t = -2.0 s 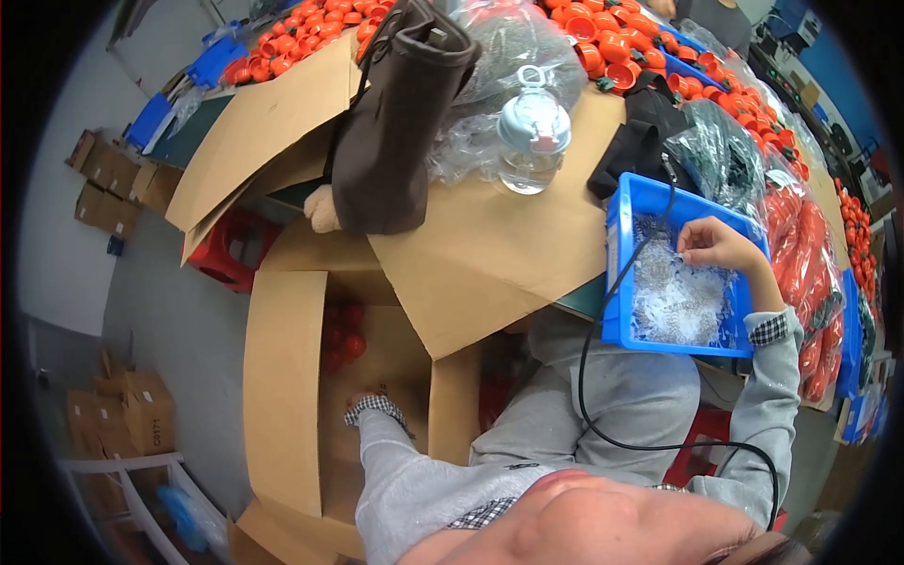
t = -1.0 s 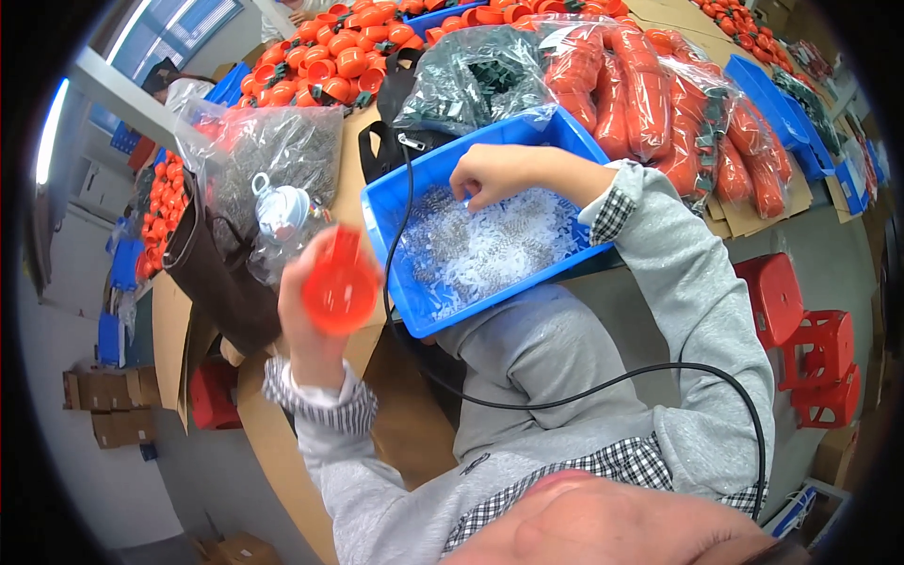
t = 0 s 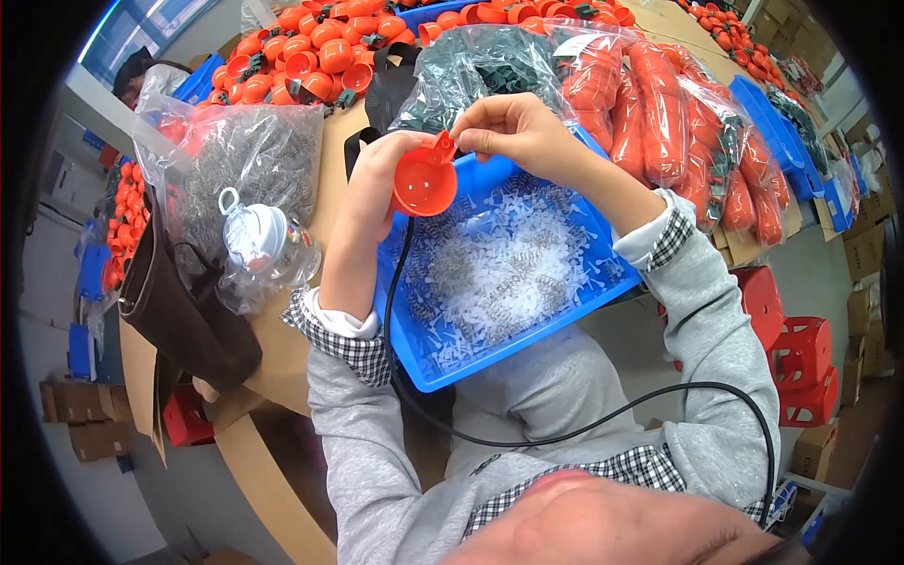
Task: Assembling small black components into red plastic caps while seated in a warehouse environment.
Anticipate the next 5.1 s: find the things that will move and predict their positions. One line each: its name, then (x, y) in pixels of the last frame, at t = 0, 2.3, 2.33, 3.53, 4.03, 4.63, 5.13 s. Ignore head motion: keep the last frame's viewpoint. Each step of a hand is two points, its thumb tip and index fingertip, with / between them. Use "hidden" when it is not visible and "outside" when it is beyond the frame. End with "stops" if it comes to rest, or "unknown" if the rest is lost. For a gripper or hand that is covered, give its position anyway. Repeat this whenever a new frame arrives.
red plastic cup with tab: (425, 181) (447, 184) (447, 184) (435, 170) (436, 173) stops
left hand: (412, 134)/(435, 139) (437, 152)/(453, 142) (437, 153)/(454, 142) (417, 136)/(445, 130) unknown
right hand: (464, 137)/(455, 137) (473, 146)/(463, 134) (472, 148)/(464, 136) (509, 92)/(497, 85) (471, 127)/(451, 91) (487, 132)/(474, 102) (495, 137)/(492, 118)

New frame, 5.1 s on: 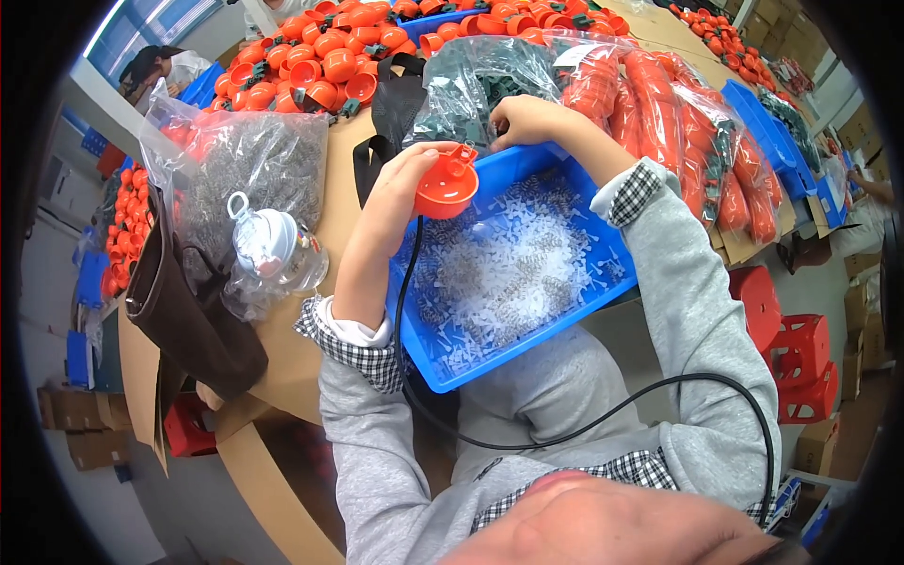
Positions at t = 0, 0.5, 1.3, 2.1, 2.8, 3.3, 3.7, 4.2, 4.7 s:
red plastic cup with tab: (445, 185) (447, 185) (446, 190) (427, 175) (429, 180) (418, 191) (406, 168) (406, 161) (472, 32)
dark green plastic clip: hidden hidden (464, 134) (473, 104) (449, 136) (457, 151) (456, 148) (450, 142) (505, 54)
left hand: (431, 151)/(455, 148) (431, 151)/(456, 147) (433, 153)/(452, 146) (401, 136)/(442, 141) (396, 139)/(428, 144) (388, 156)/(428, 161) (429, 153)/(410, 146) (403, 138)/(396, 142) (380, 131)/(387, 125)
right hand: (497, 145)/(494, 126) (502, 84)/(494, 77) (475, 140)/(448, 122) (480, 112)/(462, 89) (460, 138)/(438, 128) (457, 169)/(432, 156) (450, 170)/(433, 150) (447, 145)/(424, 133) (510, 64)/(504, 44)

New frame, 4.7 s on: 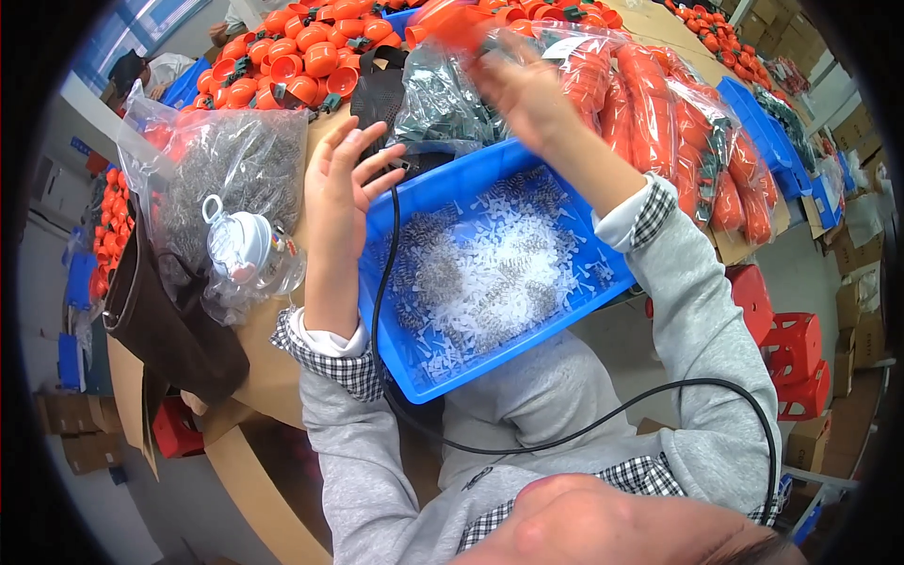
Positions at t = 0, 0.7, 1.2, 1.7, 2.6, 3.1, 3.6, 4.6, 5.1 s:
red plastic cup with tab: hidden hidden hidden hidden (280, 480) (384, 152) (406, 160) (420, 175) (397, 172)
left hand: (353, 131)/(362, 124) (280, 429)/(285, 427) (358, 447)/(346, 454) (338, 382)/(335, 381) (253, 479)/(272, 452) (365, 124)/(395, 122) (390, 125)/(418, 130) (413, 139)/(437, 136) (381, 127)/(406, 126)
right hand: (492, 57)/(487, 37) (451, 213)/(443, 206) (489, 232)/(473, 217) (481, 228)/(475, 223) (485, 222)/(481, 221) (460, 122)/(459, 115) (447, 126)/(446, 119) (446, 136)/(443, 127) (497, 266)/(483, 255)

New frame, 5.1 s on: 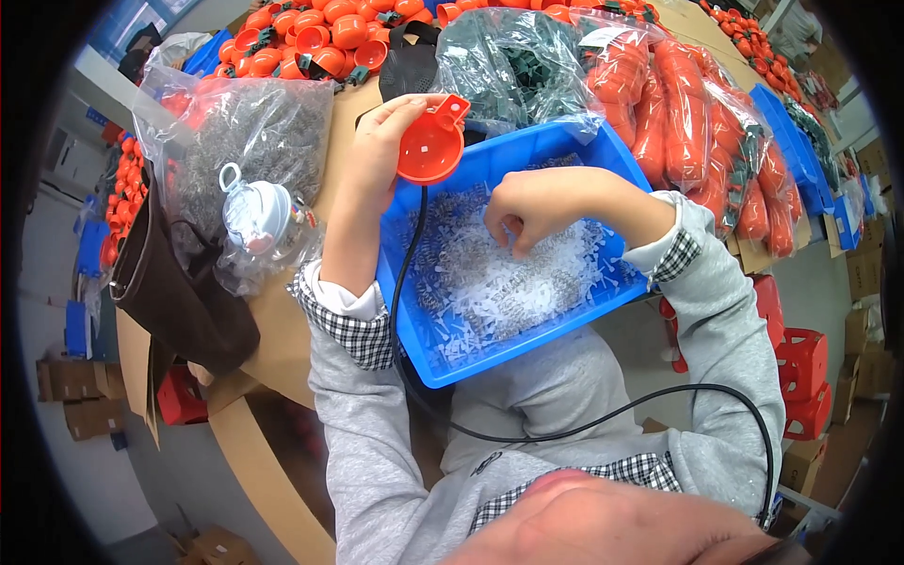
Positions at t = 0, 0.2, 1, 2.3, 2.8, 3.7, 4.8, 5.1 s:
red plastic cup with tab: (428, 145) (431, 143) (447, 192) (448, 188) (450, 191) (445, 179) (450, 174) (443, 159)
left hand: (415, 98)/(440, 100) (420, 98)/(444, 100) (464, 136)/(481, 146) (459, 125)/(466, 156) (464, 130)/(469, 159) (447, 118)/(459, 148) (450, 116)/(467, 123) (435, 109)/(463, 107)
right hand: (523, 251)/(510, 238) (538, 244)/(522, 239) (500, 112)/(480, 118) (483, 119)/(474, 108) (488, 128)/(475, 124) (494, 137)/(489, 121) (503, 106)/(498, 105) (538, 85)/(526, 75)

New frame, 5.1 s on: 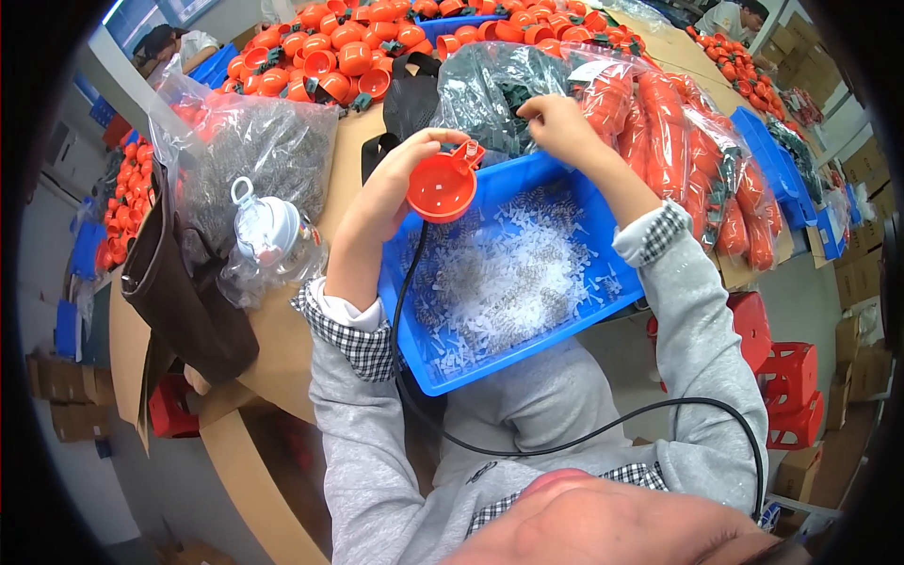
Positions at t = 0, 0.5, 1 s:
right hand: (529, 118)/(518, 109) (488, 146)/(475, 108) (502, 147)/(495, 128)

